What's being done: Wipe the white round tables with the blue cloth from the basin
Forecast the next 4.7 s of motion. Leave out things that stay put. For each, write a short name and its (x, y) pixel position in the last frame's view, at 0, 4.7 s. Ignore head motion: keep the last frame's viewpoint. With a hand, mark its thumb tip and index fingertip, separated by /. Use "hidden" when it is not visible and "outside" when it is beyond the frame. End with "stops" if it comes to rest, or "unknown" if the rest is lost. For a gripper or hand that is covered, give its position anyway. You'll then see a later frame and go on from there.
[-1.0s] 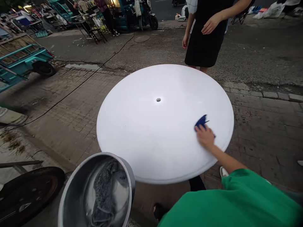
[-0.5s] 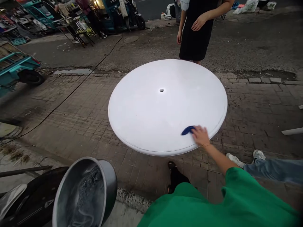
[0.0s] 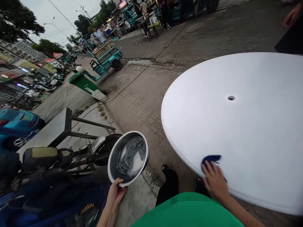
blue cloth: (211, 162) (205, 62)
right hand: (204, 176)/(201, 164) (204, 60)/(206, 60)

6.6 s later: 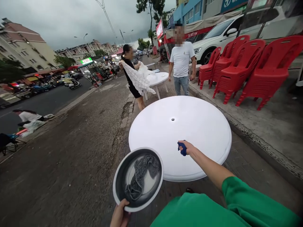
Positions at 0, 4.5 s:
round metal basin with gray rag: (138, 179) (171, 69)
left hand: (130, 200)/(123, 202) (172, 70)/(172, 69)

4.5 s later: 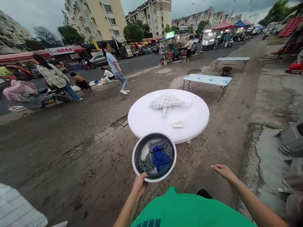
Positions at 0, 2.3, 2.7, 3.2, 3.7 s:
round metal basin with gray rag: (154, 157) (200, 120) (193, 125) (186, 121) (187, 123)
blue cloth: (160, 157) (203, 121) (192, 126) (186, 115) (185, 123)
left hand: (148, 171)/(146, 170) (204, 131)/(201, 131) (194, 136)/(190, 136) (188, 131)/(184, 131) (192, 131)/(189, 132)
right hand: (210, 164)/(211, 169) (222, 112)/(218, 110) (194, 124)/(191, 125) (188, 113)/(184, 116) (190, 122)/(182, 123)

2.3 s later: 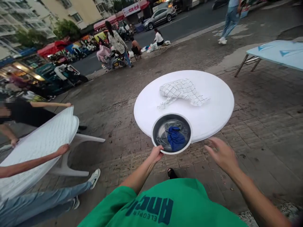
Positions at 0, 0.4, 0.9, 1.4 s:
round metal basin with gray rag: (172, 134) (167, 134) (167, 125) (169, 127)
blue cloth: (175, 137) (167, 134) (164, 119) (168, 126)
left hand: (163, 149)/(160, 146) (156, 146)/(156, 142) (159, 136)/(158, 133) (164, 139)/(162, 138)
right hand: (199, 142)/(199, 136) (171, 133)/(168, 132) (166, 118)/(161, 119) (173, 128)/(166, 124)

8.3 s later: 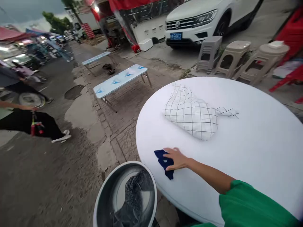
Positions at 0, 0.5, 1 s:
white grid-patterned tablecloth: (192, 113) (217, 114) (255, 116)

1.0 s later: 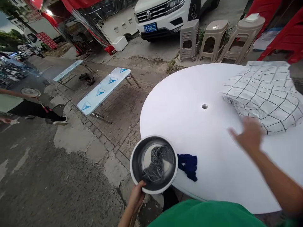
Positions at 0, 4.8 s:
round metal basin with gray rag: (154, 164) (63, 122)
blue cloth: (188, 165) (44, 114)
left hand: (146, 182)/(145, 177) (55, 134)/(58, 132)
right hand: (222, 131)/(230, 124) (57, 117)/(61, 115)

